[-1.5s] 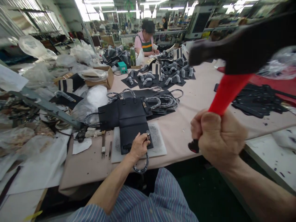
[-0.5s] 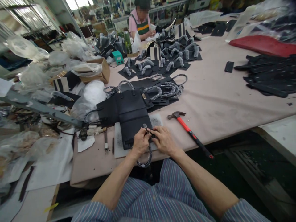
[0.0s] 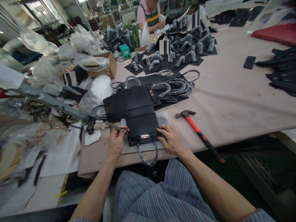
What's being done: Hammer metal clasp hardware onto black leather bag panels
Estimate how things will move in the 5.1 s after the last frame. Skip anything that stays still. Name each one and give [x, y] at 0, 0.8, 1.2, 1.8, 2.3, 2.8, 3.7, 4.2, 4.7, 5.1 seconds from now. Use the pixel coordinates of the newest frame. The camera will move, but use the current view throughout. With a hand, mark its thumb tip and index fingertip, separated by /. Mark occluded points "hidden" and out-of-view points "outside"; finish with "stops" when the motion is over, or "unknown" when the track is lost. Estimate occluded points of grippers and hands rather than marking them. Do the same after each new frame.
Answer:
two-pronged metal punch: [116, 127] [98, 140] [100, 134] [103, 140] stops
flat metal slot punch: [110, 136] [110, 136] [110, 136] [110, 136] [110, 136] [110, 136] [110, 134] [115, 137] [131, 132] [132, 133]
left hand: [125, 129]/[126, 127] [103, 142]/[103, 146] [111, 139]/[111, 138] [136, 141]/[138, 142] [130, 145]/[136, 145] [122, 142]/[128, 138] [115, 141]/[112, 139] [116, 139]/[117, 138] [137, 133]/[135, 132] [137, 135]/[137, 134]
right hand: [160, 137]/[157, 131] [159, 137]/[156, 131] [159, 136]/[155, 133] [152, 137]/[151, 137] [158, 138]/[157, 141] [159, 139]/[152, 135] [155, 137]/[153, 136] stops

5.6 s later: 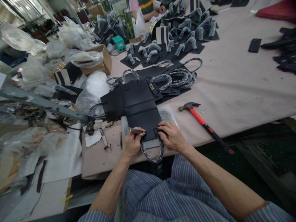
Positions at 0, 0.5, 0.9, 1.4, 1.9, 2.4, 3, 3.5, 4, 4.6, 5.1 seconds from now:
red and black claw hammer: [203, 124] [203, 124] [203, 124] [203, 124] [203, 124] [203, 124] [203, 124] [201, 132] [171, 134] [175, 133] [199, 122]
flat metal slot punch: [136, 131] [139, 130] [136, 130] [135, 130] [137, 130] [136, 131] [143, 132] stops
right hand: [160, 132]/[157, 131] [161, 133]/[158, 131] [173, 129]/[170, 125] [171, 133]/[168, 128] [170, 134]/[167, 128] [170, 134]/[167, 128] [188, 128]/[188, 120] [194, 131]/[197, 133] [177, 135]/[190, 141] [186, 138]/[195, 144] [196, 123]/[197, 126]

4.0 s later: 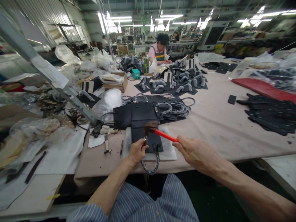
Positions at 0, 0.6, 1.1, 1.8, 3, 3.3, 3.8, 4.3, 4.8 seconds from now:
red and black claw hammer: [171, 139] [174, 135] [191, 142] [191, 141] [191, 141] [191, 141] [191, 141] [189, 146] [187, 121]
flat metal slot punch: [146, 141] [146, 140] [145, 140] [140, 140] [142, 141] [146, 138] [147, 137] stops
right hand: [174, 140]/[182, 147] [180, 140]/[185, 148] [189, 144]/[190, 147] [161, 146]/[156, 141] [161, 145]/[156, 141] [161, 145]/[156, 141] [183, 140]/[181, 136] [184, 143]/[186, 145] [183, 130]/[188, 139]

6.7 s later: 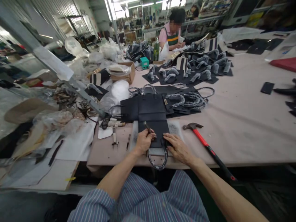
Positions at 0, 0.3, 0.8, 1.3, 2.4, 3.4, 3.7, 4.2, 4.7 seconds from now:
red and black claw hammer: [206, 146] [206, 146] [206, 146] [206, 146] [206, 146] [205, 145] [198, 136] [201, 127] [184, 144]
flat metal slot punch: [148, 128] [126, 120] [120, 135] stops
thin dark hole punch: [128, 141] [129, 140] [129, 137] [131, 131] [151, 133] [154, 135] stops
left hand: [154, 132]/[154, 133] [132, 126]/[132, 128] [129, 138]/[128, 139] [133, 128]/[132, 128] [154, 133]/[152, 133] [155, 137]/[157, 137] [155, 138]/[157, 138] stops
right hand: [170, 146]/[162, 138] [170, 146]/[162, 137] [170, 146]/[163, 137] [170, 146]/[163, 137] [170, 145]/[164, 137] [204, 149]/[205, 149] [196, 138]/[198, 146] [192, 136]/[194, 144] [185, 147]/[193, 153]

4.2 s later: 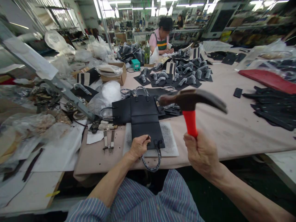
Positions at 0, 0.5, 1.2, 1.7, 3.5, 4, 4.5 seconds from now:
red and black claw hammer: [192, 129] [176, 145] [196, 149] stops
black leather bag panel with handles: [145, 119] [145, 119] [145, 119] [145, 119] outside hidden hidden
thin dark hole punch: [149, 138] [149, 139] [147, 138] [131, 131] [117, 136] stops
left hand: [149, 141]/[151, 141] [149, 141]/[150, 142] [148, 140]/[150, 138] [133, 129]/[133, 131] unknown
right hand: [184, 138]/[186, 145] [177, 148]/[184, 154] [166, 143]/[161, 137] [159, 144]/[154, 138] unknown

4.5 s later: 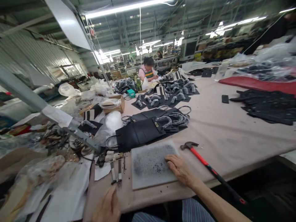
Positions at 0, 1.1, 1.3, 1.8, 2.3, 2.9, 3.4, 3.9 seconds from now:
black leather bag panel with handles: [140, 133] [157, 115] [162, 113] [160, 158] [148, 158] [151, 148] [147, 145] [145, 146]
right hand: [170, 162]/[165, 161] [172, 160]/[169, 161] [173, 160]/[169, 160] [171, 149]/[168, 150] [150, 133]/[148, 130] [163, 150]/[161, 141] [162, 150]/[159, 142] [167, 163]/[163, 155]

